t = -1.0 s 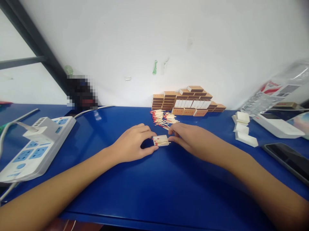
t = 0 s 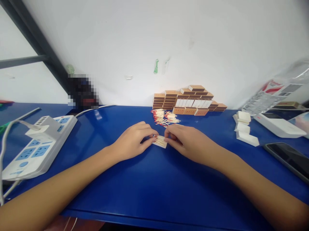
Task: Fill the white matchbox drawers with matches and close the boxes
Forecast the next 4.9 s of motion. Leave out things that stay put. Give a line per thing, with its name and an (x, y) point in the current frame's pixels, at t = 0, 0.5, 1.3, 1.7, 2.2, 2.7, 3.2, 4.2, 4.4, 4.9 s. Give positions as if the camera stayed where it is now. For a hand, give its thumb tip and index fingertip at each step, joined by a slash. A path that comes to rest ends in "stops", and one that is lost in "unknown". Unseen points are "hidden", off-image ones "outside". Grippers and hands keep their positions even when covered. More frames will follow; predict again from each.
small bunch of red-tipped matches: hidden hidden (177, 126) (172, 125) (159, 140) (161, 140) (161, 141) (162, 143) hidden hidden
left hand: (155, 139)/(160, 138) (158, 139)/(162, 135) (159, 149)/(160, 140) (159, 148)/(161, 134) (159, 148)/(162, 129) (159, 148)/(162, 128) (159, 149)/(163, 131) stops
right hand: (167, 140)/(168, 142) (173, 132)/(175, 135) (181, 126)/(183, 128) (177, 127)/(178, 130) (164, 139)/(166, 142) (167, 139)/(170, 144) (167, 140)/(169, 144) (164, 139)/(166, 142) (171, 129)/(173, 130) (170, 129)/(173, 131)

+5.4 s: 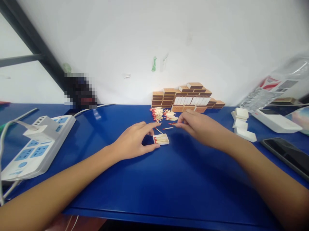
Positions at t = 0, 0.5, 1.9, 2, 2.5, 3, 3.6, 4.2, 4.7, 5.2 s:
small bunch of red-tipped matches: (173, 124) (161, 140) hidden hidden hidden hidden hidden hidden hidden hidden
red-tipped match: (168, 128) hidden (169, 136) (169, 136) (163, 137) hidden hidden hidden hidden hidden
left hand: (159, 146)/(162, 125) (160, 147)/(163, 126) (159, 147)/(163, 127) (159, 147)/(163, 127) (158, 147)/(162, 127) (155, 145)/(162, 127) (155, 143)/(161, 126) stops
right hand: (177, 125)/(181, 127) (167, 137)/(169, 140) (171, 132)/(174, 135) (172, 133)/(176, 136) (168, 132)/(170, 135) (160, 132)/(164, 132) (162, 128)/(164, 130) (167, 123)/(169, 126) (162, 135)/(164, 138) (174, 120)/(176, 120)

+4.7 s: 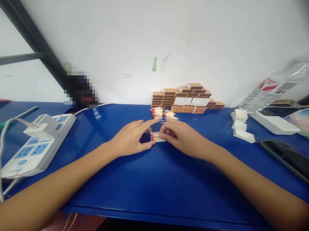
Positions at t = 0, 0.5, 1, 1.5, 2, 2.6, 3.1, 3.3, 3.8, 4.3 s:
small bunch of red-tipped matches: hidden (170, 120) (172, 122) (165, 125) (156, 135) (157, 135) (159, 137) (159, 138) hidden hidden
right hand: (161, 135)/(163, 138) (173, 119)/(175, 120) (174, 121)/(179, 124) (168, 125)/(171, 128) (158, 136)/(162, 138) (158, 133)/(164, 136) (163, 137)/(167, 139) (163, 136)/(168, 140) (158, 137)/(163, 139) (160, 137)/(163, 140)

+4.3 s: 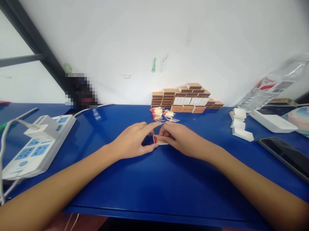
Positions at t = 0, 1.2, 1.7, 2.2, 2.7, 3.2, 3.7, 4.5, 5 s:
white matchbox drawer: (160, 141) (161, 139) (161, 139) (156, 124) (155, 121) (158, 120) (159, 123) hidden hidden
orange-brown matchbox sleeve: (210, 101) hidden (211, 100) (229, 84) (168, 114) (172, 115) (168, 120) (156, 93) (158, 87)
left hand: (157, 144)/(162, 125) (156, 143)/(161, 125) (156, 144)/(159, 132) (153, 131)/(151, 125) (152, 127)/(150, 119) (153, 129)/(151, 119) (156, 132)/(153, 120) (152, 101)/(150, 94) (155, 93)/(154, 89)
right hand: (160, 137)/(163, 140) (207, 98)/(209, 100) (210, 97)/(210, 103) (230, 82)/(219, 91) (171, 111)/(179, 120) (173, 111)/(180, 124) (170, 113)/(166, 113) (176, 111)/(173, 107) (224, 89)/(221, 98)

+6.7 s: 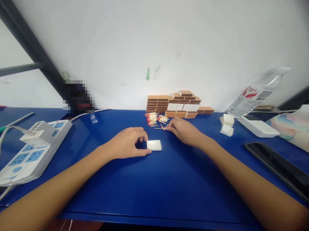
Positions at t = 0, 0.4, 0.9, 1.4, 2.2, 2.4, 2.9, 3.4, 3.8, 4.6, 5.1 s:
small bunch of red-tipped matches: (165, 128) (168, 127) (155, 143) (158, 143) hidden hidden hidden hidden hidden hidden hidden
red-tipped match: hidden hidden hidden (170, 138) (162, 128) (163, 128) (155, 142) hidden hidden hidden hidden
right hand: (167, 127)/(170, 130) (173, 124)/(175, 128) (159, 142)/(160, 145) (165, 133)/(170, 134) (164, 129)/(167, 131) (167, 129)/(169, 133) (160, 139)/(162, 143) (164, 129)/(166, 132) (159, 141)/(164, 147) (159, 129)/(161, 132) (156, 120)/(152, 117)

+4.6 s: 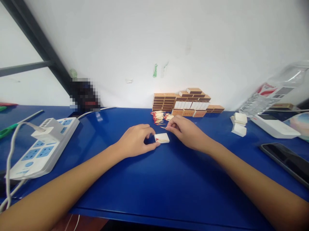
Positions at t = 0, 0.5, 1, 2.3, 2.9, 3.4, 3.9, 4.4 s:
small bunch of red-tipped matches: hidden (159, 116) (157, 115) (160, 137) (161, 138) (162, 138) stops
right hand: (166, 128)/(169, 131) (163, 118)/(159, 115) (161, 116)/(164, 120) (162, 137)/(166, 138) (165, 137)/(166, 139) (167, 137)/(167, 138) (168, 136)/(168, 139) (168, 137)/(170, 140)

